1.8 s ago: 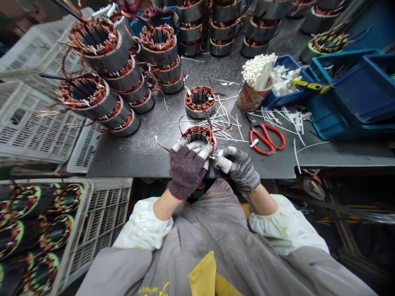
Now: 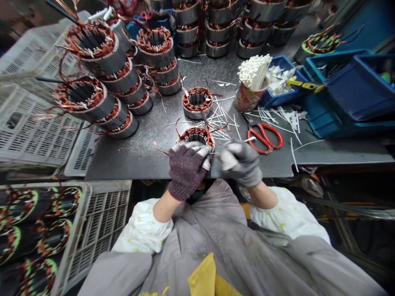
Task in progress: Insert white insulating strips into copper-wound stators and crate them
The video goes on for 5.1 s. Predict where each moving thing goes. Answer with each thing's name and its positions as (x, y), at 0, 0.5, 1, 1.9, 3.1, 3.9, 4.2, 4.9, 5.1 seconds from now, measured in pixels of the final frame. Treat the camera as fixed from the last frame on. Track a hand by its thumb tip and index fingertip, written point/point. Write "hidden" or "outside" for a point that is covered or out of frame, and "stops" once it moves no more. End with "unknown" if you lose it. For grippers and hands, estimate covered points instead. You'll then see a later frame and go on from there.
copper-wound stator: (196, 143) (197, 143) (209, 152) (197, 148) (197, 146) (199, 143) stops
white insulating strip: hidden hidden hidden hidden (270, 90) (227, 158) (212, 163) (213, 164) (221, 164)
left hand: (208, 159)/(211, 149) (198, 160)/(198, 154) (207, 172)/(212, 162) (199, 164)/(207, 160) (199, 159)/(206, 154) stops

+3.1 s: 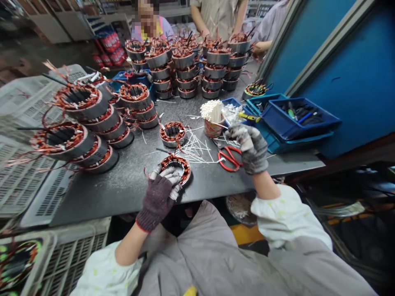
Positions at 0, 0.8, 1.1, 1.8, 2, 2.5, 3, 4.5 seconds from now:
white insulating strip: (221, 126) (200, 181) (188, 187) (188, 188) (196, 187) (185, 181) hidden hidden
left hand: (178, 185)/(182, 179) (180, 186)/(182, 181) (180, 183)/(182, 180) (180, 184)/(181, 180) (180, 184)/(181, 179) (180, 181)/(179, 172) (184, 186)/(187, 177) (186, 183)/(185, 178)
right hand: (240, 131)/(232, 134) (219, 210)/(212, 211) (201, 202)/(193, 204) (205, 203)/(198, 206) (212, 209)/(205, 212) (195, 189)/(190, 191) (188, 180)/(189, 181) (180, 168)/(183, 177)

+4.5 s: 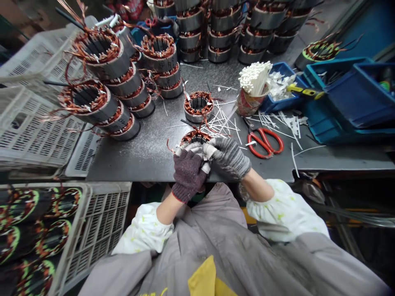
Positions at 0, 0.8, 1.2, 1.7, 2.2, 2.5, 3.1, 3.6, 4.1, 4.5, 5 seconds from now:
white insulating strip: hidden (232, 146) (222, 157) (224, 161) (211, 164) (209, 157) hidden hidden hidden hidden (213, 166)
left hand: (209, 163)/(207, 157) (192, 168)/(197, 162) (205, 161)/(206, 154) (203, 160)/(207, 151) (205, 161)/(208, 153) (205, 155)/(203, 143) (209, 162)/(212, 153) (209, 163)/(211, 153) (209, 167)/(212, 158) (209, 164)/(211, 157) (205, 165)/(207, 159)
right hand: (205, 145)/(207, 155) (235, 157)/(225, 149) (237, 184)/(228, 181) (245, 194)/(234, 188) (225, 186)/(215, 182) (217, 163)/(214, 160) (215, 159)/(215, 159) (215, 160)/(215, 160) (212, 162)/(210, 162) unknown

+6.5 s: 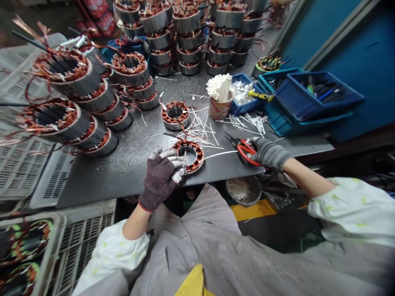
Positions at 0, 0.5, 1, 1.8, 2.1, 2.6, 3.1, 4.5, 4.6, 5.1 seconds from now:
copper-wound stator: (186, 157) (188, 157) (187, 158) (184, 159) (184, 158) (127, 75) (125, 51) stops
copper-wound stator: (175, 115) (175, 115) (175, 115) (175, 115) (175, 115) (175, 115) (175, 115) (176, 122) (177, 136) (181, 155)
red-handled scissors: (243, 149) (226, 167) (226, 164) (222, 167) (234, 137) (242, 139) stops
white insulating strip: (220, 154) (213, 156) (212, 147) (212, 147) (212, 147) hidden hidden hidden hidden hidden
left hand: (184, 170)/(186, 167) (185, 170)/(185, 167) (186, 171)/(187, 168) (174, 170)/(180, 163) (198, 177)/(192, 165) (152, 94)/(143, 87) (136, 75)/(133, 60) (183, 137)/(179, 130) (183, 152)/(178, 144) (186, 175)/(189, 160)
right hand: (247, 155)/(248, 147) (217, 176)/(222, 158) (215, 165)/(223, 156) (219, 165)/(228, 159) (232, 140)/(233, 136) (216, 155)/(211, 151) (220, 153)/(212, 151) (219, 145)/(215, 141) (235, 136)/(228, 135) (191, 162)/(191, 160)

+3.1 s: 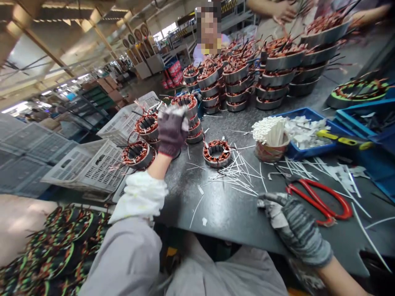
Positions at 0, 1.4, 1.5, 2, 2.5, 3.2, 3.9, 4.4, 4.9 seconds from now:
copper-wound stator: (217, 154) (218, 158) (217, 173) (219, 196) (219, 199) (221, 197) (221, 198) (218, 187) (215, 189)
left hand: (189, 124)/(189, 113) (224, 175)/(220, 167) (221, 193)/(217, 182) (221, 222)/(226, 205) (205, 182)/(214, 171) (204, 193)/(203, 186) (184, 199)/(196, 192) (220, 205)/(222, 193) (214, 205)/(219, 198)
right hand: (269, 207)/(258, 199) (268, 198)/(263, 189) (293, 195)/(283, 189) (229, 210)/(229, 205) (236, 192)/(233, 197) (243, 155)/(220, 154) (250, 188)/(251, 184) (249, 223)/(241, 203) (278, 140)/(278, 131)

